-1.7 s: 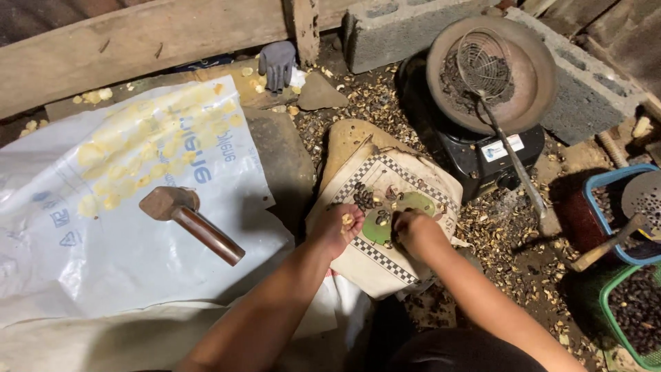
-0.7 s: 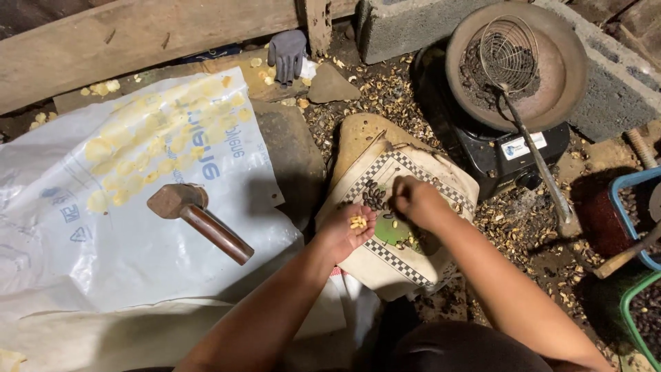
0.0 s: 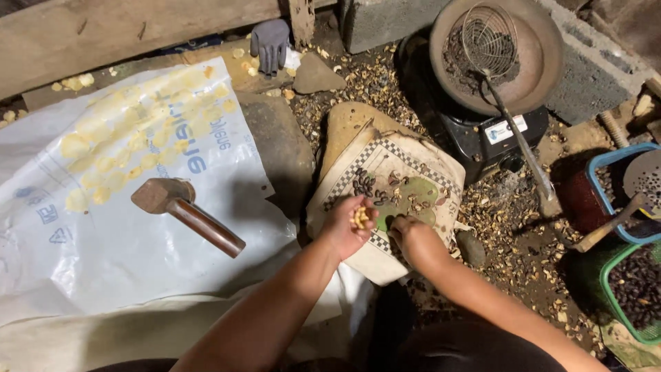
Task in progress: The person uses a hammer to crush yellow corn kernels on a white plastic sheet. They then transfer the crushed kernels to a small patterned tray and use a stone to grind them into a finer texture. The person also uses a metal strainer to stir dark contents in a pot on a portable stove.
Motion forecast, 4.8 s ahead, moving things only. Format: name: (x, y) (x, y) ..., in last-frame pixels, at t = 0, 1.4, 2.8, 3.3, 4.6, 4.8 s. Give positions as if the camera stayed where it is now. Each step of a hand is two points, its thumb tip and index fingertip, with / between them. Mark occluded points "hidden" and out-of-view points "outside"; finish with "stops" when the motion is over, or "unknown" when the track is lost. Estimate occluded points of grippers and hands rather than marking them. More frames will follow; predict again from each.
metal hammer with brown handle: (184, 211) (184, 211) (184, 211) (228, 196) (136, 143) (177, 174)
handful of yellow kernels: (360, 217) (366, 217) (114, 187) hidden hidden hidden
left hand: (359, 195)/(368, 203) (368, 192)/(381, 197) (116, 169)/(124, 162) (146, 190)/(147, 184) (163, 182)/(156, 177) (143, 190)/(141, 188)
right hand: (395, 235)/(394, 230) (418, 220)/(414, 215) (237, 202)/(244, 181) (208, 203)/(235, 198) (126, 163)/(146, 189) (172, 184)/(195, 178)

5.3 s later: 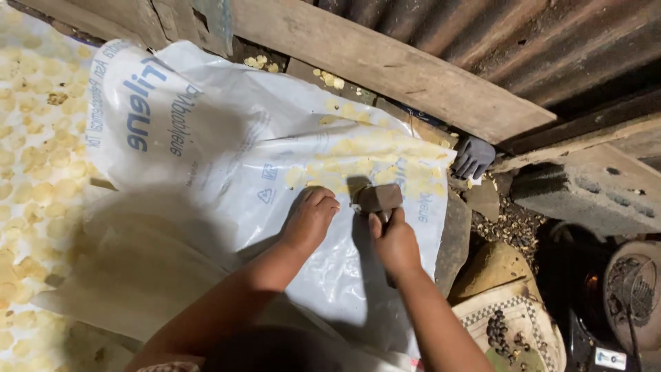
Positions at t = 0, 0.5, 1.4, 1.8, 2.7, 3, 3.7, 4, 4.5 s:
metal hammer with brown handle: (382, 214) (374, 208) (366, 210) (360, 206) (347, 208) (353, 204) (338, 194) (401, 272) (402, 275)
left hand: (339, 207)/(337, 204) (334, 207)/(333, 202) (331, 219)/(323, 196) (321, 206)/(321, 201) (309, 206)/(310, 198) (305, 203)/(307, 191) (293, 195)/(290, 195) (294, 213)/(289, 198) (341, 227)/(350, 215)
right hand: (372, 216)/(390, 218) (363, 215)/(381, 217) (356, 214)/(377, 208) (349, 208)/(369, 211) (346, 213)/(364, 210) (341, 213)/(359, 214) (326, 202)/(346, 203) (389, 274)/(403, 271) (394, 280)/(408, 280)

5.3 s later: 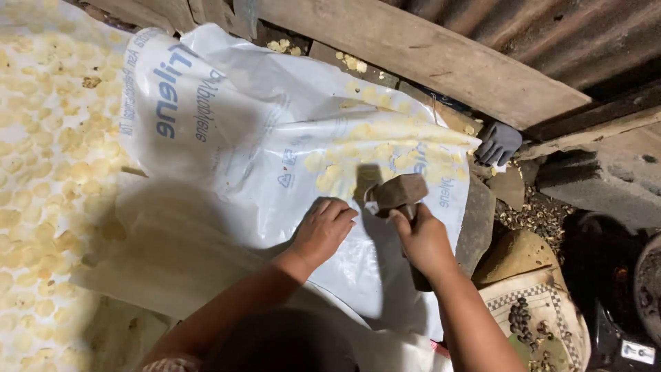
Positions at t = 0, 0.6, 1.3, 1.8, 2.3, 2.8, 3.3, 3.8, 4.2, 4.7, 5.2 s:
metal hammer with brown handle: (406, 212) (439, 210) (394, 208) (414, 202) (357, 222) (353, 199) (349, 195) (409, 233) (411, 239) stops
off-white sack with red trim: (196, 258) (196, 258) (196, 258) (196, 258) (196, 258) (196, 258) (196, 258) (196, 258) (196, 258) (279, 289) (261, 284)
left hand: (351, 219)/(352, 210) (348, 209)/(348, 184) (321, 205)/(319, 193) (337, 210)/(331, 201) (307, 201)/(311, 195) (308, 192)/(306, 170) (295, 196)/(303, 175) (280, 197)/(291, 181) (292, 227)/(290, 212) (330, 313)/(336, 316) (323, 317)/(334, 316)
right hand: (389, 213)/(407, 220) (421, 220)/(419, 231) (377, 216)/(397, 215) (400, 218)/(412, 210) (350, 228)/(372, 224) (338, 208)/(354, 217) (336, 205)/(358, 205) (393, 234)/(410, 238) (464, 339)/(464, 347) (424, 348)/(428, 352) (420, 333)/(424, 335)

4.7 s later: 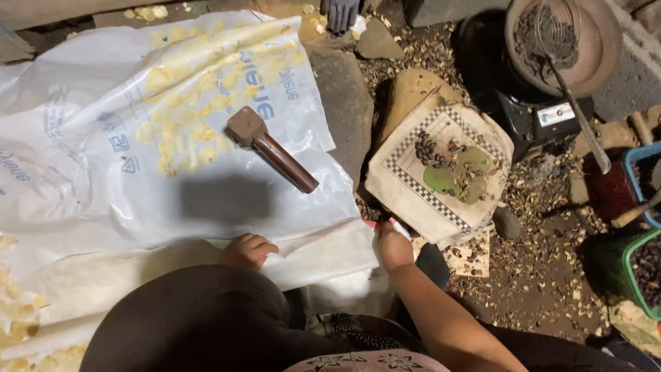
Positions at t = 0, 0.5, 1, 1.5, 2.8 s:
metal hammer with brown handle: (268, 148) (268, 148) (268, 148) (260, 134) (232, 111)
off-white sack with red trim: (207, 260) (198, 266) (177, 264) (136, 273) (136, 273)
left hand: (269, 252)/(276, 252) (264, 259)/(275, 252) (260, 215)/(282, 226) (207, 184)/(217, 183) (185, 152)/(154, 134)
right hand: (376, 231)/(383, 231) (372, 220)/(378, 221) (348, 209)/(350, 201) (264, 157)/(282, 137) (219, 115)/(243, 109)

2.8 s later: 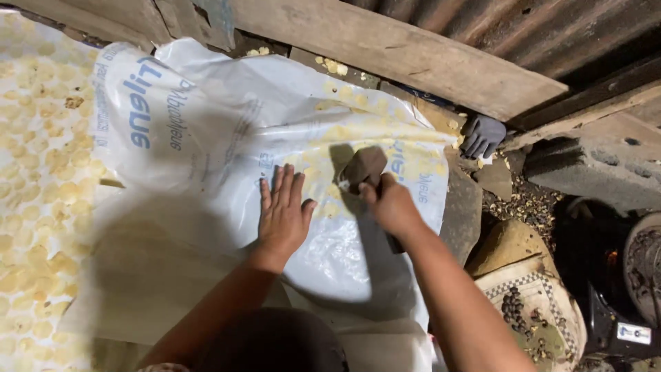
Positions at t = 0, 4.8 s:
metal hammer with brown handle: (372, 188) (495, 270)
right hand: (363, 189)/(379, 190) outside

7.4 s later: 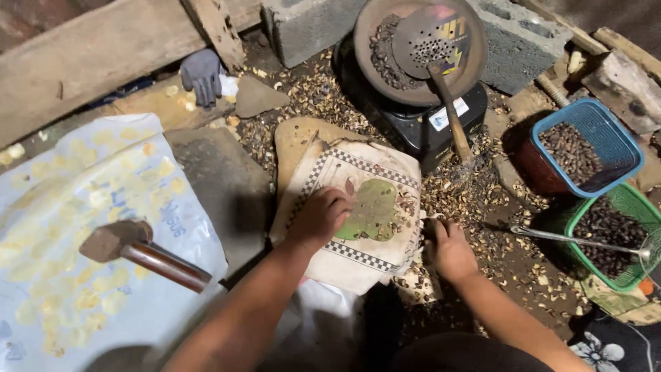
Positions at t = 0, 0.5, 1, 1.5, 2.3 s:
round grey stone: (434, 229) (437, 211) (359, 219) (363, 214) (359, 213)
right hand: (429, 243)/(438, 224) (441, 205)/(436, 194) (358, 230)/(357, 208) (364, 227)/(366, 202) (362, 225)/(358, 201)

